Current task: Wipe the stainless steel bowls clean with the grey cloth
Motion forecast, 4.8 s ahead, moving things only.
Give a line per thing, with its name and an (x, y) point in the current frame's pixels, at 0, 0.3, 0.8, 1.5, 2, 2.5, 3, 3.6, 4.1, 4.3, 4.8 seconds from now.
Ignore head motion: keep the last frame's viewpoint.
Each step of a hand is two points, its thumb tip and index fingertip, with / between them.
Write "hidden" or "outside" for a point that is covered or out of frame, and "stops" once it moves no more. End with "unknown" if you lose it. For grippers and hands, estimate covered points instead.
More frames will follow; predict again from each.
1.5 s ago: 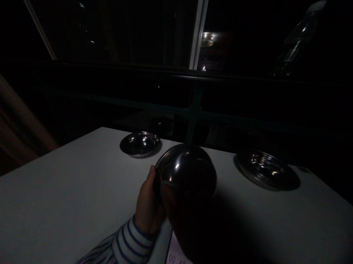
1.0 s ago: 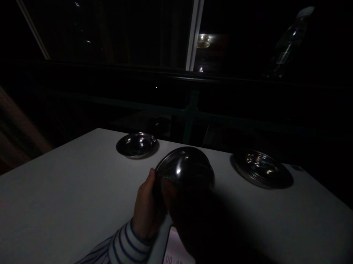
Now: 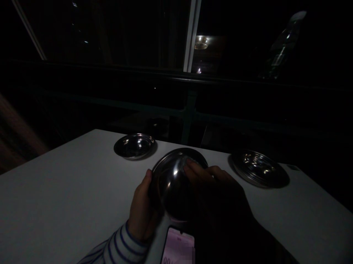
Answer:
shallow stainless steel bowl: (180, 185) (178, 183) (177, 181) (182, 187) (180, 183) (175, 177) (167, 172) (175, 179) (170, 177) (169, 176) (173, 181)
small grey cloth: (189, 162) (193, 159) (199, 160) (177, 171) (163, 184) (158, 189) (164, 188) (171, 179) (185, 171) (179, 179) (181, 169)
left hand: (156, 171)/(168, 169) (153, 169)/(164, 167) (152, 169)/(163, 165) (160, 173)/(172, 173) (159, 172)/(169, 169) (151, 169)/(162, 164) (142, 166)/(151, 159) (149, 169)/(162, 165) (146, 168)/(155, 162) (145, 168)/(154, 162) (151, 170)/(161, 166)
right hand: (191, 187)/(185, 168) (199, 180)/(190, 164) (201, 177)/(194, 164) (179, 192)/(170, 178) (173, 203)/(156, 194) (167, 212)/(153, 200) (172, 210)/(162, 193) (178, 200)/(166, 185) (193, 185)/(184, 177) (185, 197)/(175, 186) (187, 183)/(179, 174)

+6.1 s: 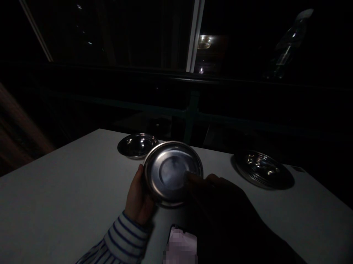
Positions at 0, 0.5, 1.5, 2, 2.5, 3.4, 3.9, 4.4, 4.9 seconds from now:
shallow stainless steel bowl: (174, 174) (173, 175) (183, 182) (184, 187) (183, 186) (181, 185) (181, 185) (174, 178) (168, 174)
small grey cloth: (189, 176) (186, 178) (163, 190) (182, 165) (171, 175) (194, 160) (168, 178) (162, 186) (163, 187)
left hand: (150, 166)/(157, 160) (148, 165)/(158, 161) (160, 170)/(173, 169) (162, 171)/(173, 173) unknown
right hand: (200, 197)/(186, 184) (196, 198)/(184, 187) (174, 206)/(159, 197) (183, 186)/(177, 173) (177, 196)/(167, 182) (195, 178)/(189, 165) (172, 198)/(163, 184) (164, 211)/(158, 197) (172, 208)/(161, 194)

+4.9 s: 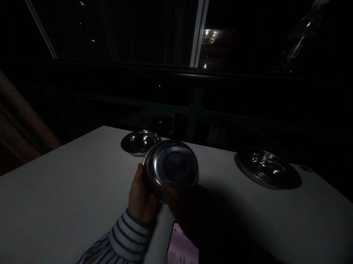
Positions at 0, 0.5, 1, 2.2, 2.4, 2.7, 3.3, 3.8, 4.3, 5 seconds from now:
shallow stainless steel bowl: (171, 171) (183, 181) (180, 180) (186, 185) (185, 183) (179, 176) (165, 167) (175, 173) (174, 171) (165, 166)
small grey cloth: (167, 184) (180, 167) (173, 173) (176, 171) (169, 178) (165, 183) (172, 177) (168, 179) (165, 181) (181, 173)
left hand: (148, 165)/(157, 159) (160, 170)/(173, 168) (158, 169)/(170, 167) (163, 170)/(175, 171) (162, 168)/(174, 168) (156, 166)/(169, 162) (143, 163)/(152, 156) (151, 167)/(164, 161) (149, 165)/(160, 160) (140, 162)/(150, 155)
right hand: (176, 204)/(165, 190) (181, 188)/(174, 174) (176, 195)/(168, 180) (178, 192)/(170, 178) (172, 201)/(165, 188) (169, 206)/(161, 195) (179, 198)/(169, 185) (172, 202)/(162, 188) (168, 208)/(160, 192) (187, 193)/(177, 181)

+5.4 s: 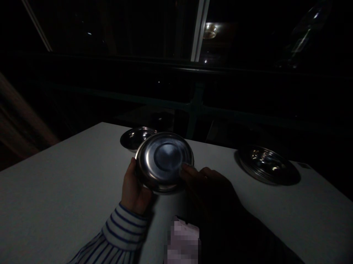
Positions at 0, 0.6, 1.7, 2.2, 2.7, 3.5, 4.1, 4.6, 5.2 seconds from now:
shallow stainless steel bowl: (165, 163) (171, 164) (166, 163) (167, 163) (167, 162) (169, 163) (182, 175) (190, 179) (182, 174)
small grey cloth: (183, 167) (166, 178) (189, 163) (181, 171) (183, 168) (191, 160) (194, 155) (167, 178) (200, 153)
left hand: (140, 158)/(151, 151) (146, 158)/(157, 152) (141, 158)/(150, 151) (141, 158)/(151, 152) (139, 156)/(148, 151) (142, 157)/(151, 151) (157, 159)/(168, 158) (165, 162)/(176, 162) (158, 160)/(170, 159)
right hand: (190, 184)/(179, 174) (170, 203)/(161, 188) (190, 184)/(183, 170) (184, 193)/(177, 175) (187, 190)/(180, 172) (194, 182)/(189, 163) (201, 180)/(191, 161) (176, 202)/(163, 189) (202, 175)/(195, 156)

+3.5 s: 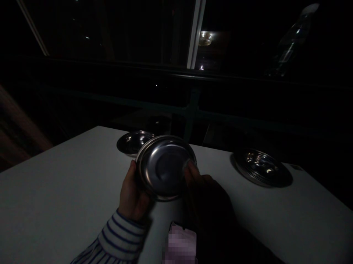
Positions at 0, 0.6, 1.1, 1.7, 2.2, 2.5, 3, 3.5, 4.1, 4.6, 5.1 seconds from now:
shallow stainless steel bowl: (167, 168) (179, 179) (187, 183) (179, 178) (184, 183) (184, 181) (177, 174) (173, 172) (176, 176) (177, 180) (174, 175)
small grey cloth: (188, 164) (191, 160) (164, 183) (197, 158) (181, 164) (166, 178) (162, 190) (169, 183) (172, 180) (180, 172) (175, 182)
left hand: (139, 161)/(148, 155) (154, 164)/(165, 162) (162, 167)/(173, 166) (155, 165)/(167, 163) (161, 169)/(173, 170) (161, 168)/(173, 166) (152, 165)/(165, 161) (146, 163)/(159, 159) (152, 165)/(164, 162) (152, 166)/(164, 163) (150, 165)/(161, 160)
right hand: (191, 187)/(186, 167) (198, 184)/(187, 165) (173, 208)/(160, 194) (199, 179)/(192, 161) (186, 191)/(176, 173) (178, 201)/(161, 187) (167, 214)/(155, 203) (177, 204)/(162, 190) (178, 198)/(168, 185) (187, 189)/(178, 176) (183, 201)/(174, 187)

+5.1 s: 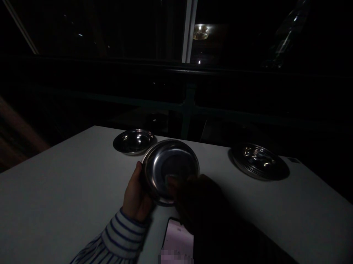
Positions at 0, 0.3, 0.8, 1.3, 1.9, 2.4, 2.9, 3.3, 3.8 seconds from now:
shallow stainless steel bowl: (170, 172) (173, 173) (166, 168) (167, 170) (169, 169) (168, 170) (169, 171) (173, 173) (177, 179)
small grey cloth: (171, 179) (167, 178) (175, 179) (174, 180) (183, 175) (179, 176) (175, 175) (171, 173) (178, 166)
left hand: (146, 162)/(157, 158) (148, 163)/(160, 159) (141, 161)/(151, 155) (143, 162)/(154, 156) (143, 161)/(153, 156) (142, 161)/(153, 156) (144, 162)/(155, 157) (147, 163)/(160, 160) (154, 165)/(165, 164)
right hand: (179, 197)/(170, 184) (177, 195)/(166, 183) (180, 195)/(171, 187) (179, 200)/(169, 189) (189, 196)/(177, 185) (189, 193)/(177, 181) (185, 193)/(173, 180) (182, 188)/(171, 175) (180, 190)/(172, 176)

